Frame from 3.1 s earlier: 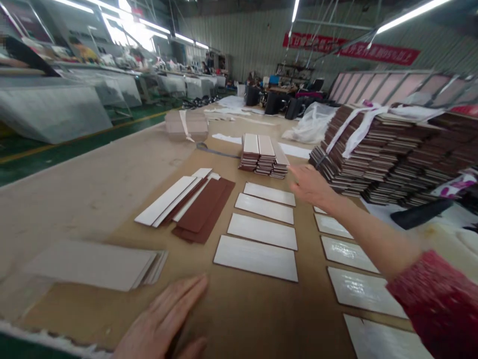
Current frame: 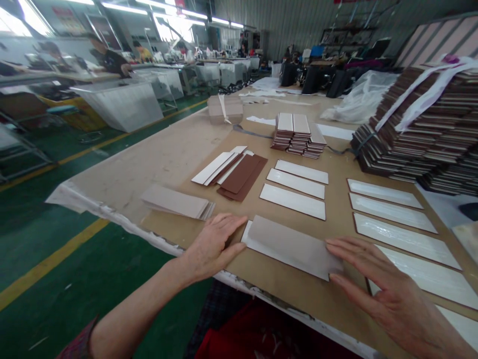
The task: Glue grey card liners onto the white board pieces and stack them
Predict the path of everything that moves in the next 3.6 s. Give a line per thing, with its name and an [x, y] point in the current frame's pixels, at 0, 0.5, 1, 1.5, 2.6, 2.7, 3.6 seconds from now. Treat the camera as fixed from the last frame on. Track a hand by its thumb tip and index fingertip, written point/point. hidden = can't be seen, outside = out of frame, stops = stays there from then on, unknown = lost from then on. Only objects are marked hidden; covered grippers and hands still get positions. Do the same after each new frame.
grey card liner: [294, 246] [286, 248] [286, 249] [285, 248] [278, 249] [277, 249] [320, 129]
left hand: [243, 243]/[248, 220] [243, 243]/[249, 219] [242, 243]/[250, 224] [242, 243]/[250, 224] [243, 244]/[252, 234] [243, 244]/[252, 235] [261, 271]/[266, 241]
right hand: [335, 276]/[326, 249] [326, 272]/[317, 248] [325, 270]/[314, 248] [324, 270]/[313, 248] [326, 273]/[311, 253] [325, 273]/[311, 254] [307, 287]/[307, 256]

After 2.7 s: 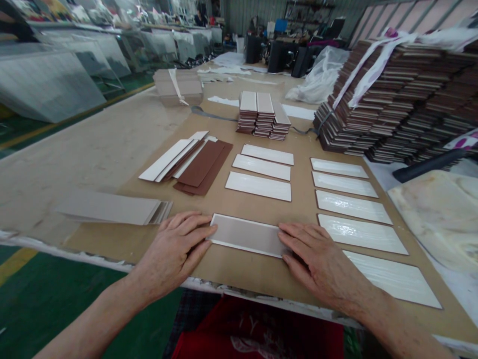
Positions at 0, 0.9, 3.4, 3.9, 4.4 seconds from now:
grey card liner: [249, 236] [283, 109] stops
white board piece: [258, 186] [258, 186] [258, 186] [261, 185] [257, 202]
left hand: [207, 241]/[217, 229] [228, 265]/[232, 233] [205, 241]/[212, 205] [233, 204]/[234, 183] [222, 247]/[226, 215]
right hand: [290, 254]/[277, 238] [275, 270]/[274, 240] [293, 150]/[290, 141] [296, 202]/[290, 187] [300, 240]/[296, 212]

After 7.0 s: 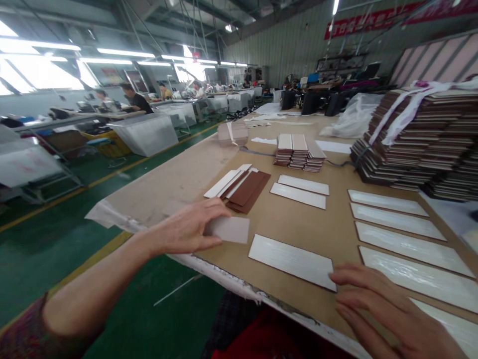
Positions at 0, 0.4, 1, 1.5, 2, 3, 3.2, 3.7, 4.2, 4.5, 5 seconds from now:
grey card liner: [223, 228] [281, 265] [315, 250] [294, 259] [291, 259] [288, 260] stops
left hand: [221, 238]/[231, 220] [274, 276]/[290, 257] [251, 255]/[255, 226] [252, 257]/[257, 231] [252, 254]/[257, 231] [254, 254]/[259, 242] [255, 255]/[259, 243] [256, 255]/[260, 243] [255, 255]/[259, 243] [255, 256]/[263, 249] [261, 276]/[268, 254]
right hand: [340, 310]/[326, 297] [309, 292]/[296, 268] [360, 276]/[352, 256] [332, 280]/[321, 262] [328, 277]/[316, 261] [331, 282]/[315, 261] [333, 283]/[315, 262] [334, 284]/[315, 262] [334, 281]/[313, 264] [325, 284]/[313, 269] [311, 299]/[309, 267]

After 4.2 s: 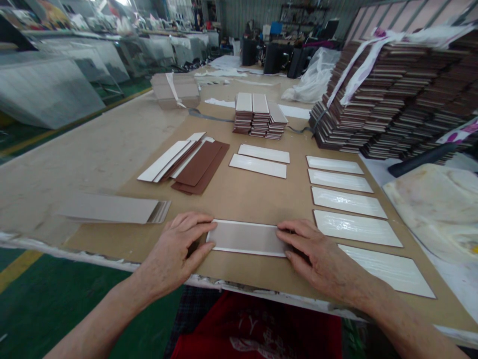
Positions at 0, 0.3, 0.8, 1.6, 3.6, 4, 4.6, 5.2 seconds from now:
white board piece: [249, 238] [249, 238] [249, 238] [249, 238] [278, 104] hidden hidden hidden
grey card liner: [249, 237] [249, 237] [248, 239] [248, 239] [277, 101] [277, 108] stops
white board piece: [258, 166] [258, 166] [258, 166] [258, 166] [258, 166] [258, 166] [261, 164] [247, 211]
left hand: [211, 242]/[217, 227] [211, 243]/[221, 232] [221, 262]/[227, 236] [218, 261]/[227, 237] unknown
right hand: [293, 250]/[274, 238] [285, 255]/[274, 242] [272, 271]/[270, 241] [279, 280]/[279, 239] [280, 122]/[284, 116] [289, 146]/[289, 147] [285, 177]/[286, 169] [291, 249]/[283, 219]

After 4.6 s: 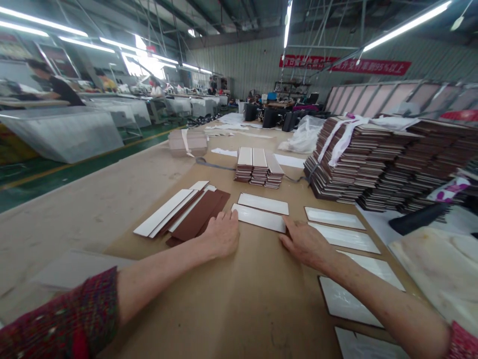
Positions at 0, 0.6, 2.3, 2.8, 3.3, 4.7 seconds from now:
white board piece: [259, 218] [245, 282] [244, 333] stops
grey card liner: [81, 269] [81, 269] [104, 271] [188, 358] [230, 346] [244, 319]
left hand: [235, 228]/[238, 213] [205, 346]/[215, 282] [90, 289]/[124, 259] outside/[201, 335] outside/[246, 315] [191, 322]/[207, 285]
right hand: [284, 234]/[285, 223] [295, 343]/[283, 297] unknown

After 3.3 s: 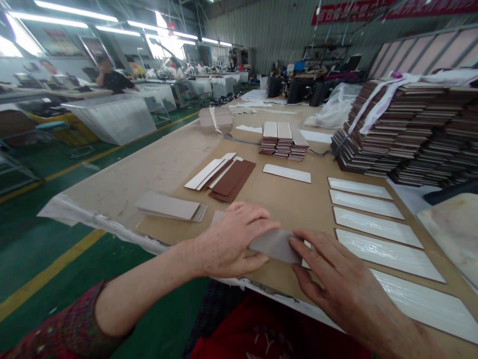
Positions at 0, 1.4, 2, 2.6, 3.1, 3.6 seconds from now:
left hand: [263, 253]/[277, 225] [234, 238]/[244, 218] [237, 239]/[246, 225] [238, 239]/[244, 227] [238, 240]/[247, 230] [249, 268]/[255, 237]
right hand: [304, 261]/[292, 241] [308, 256]/[298, 243] [310, 256]/[296, 244] [309, 259]/[296, 248] [292, 270]/[292, 253] [284, 279]/[283, 249]

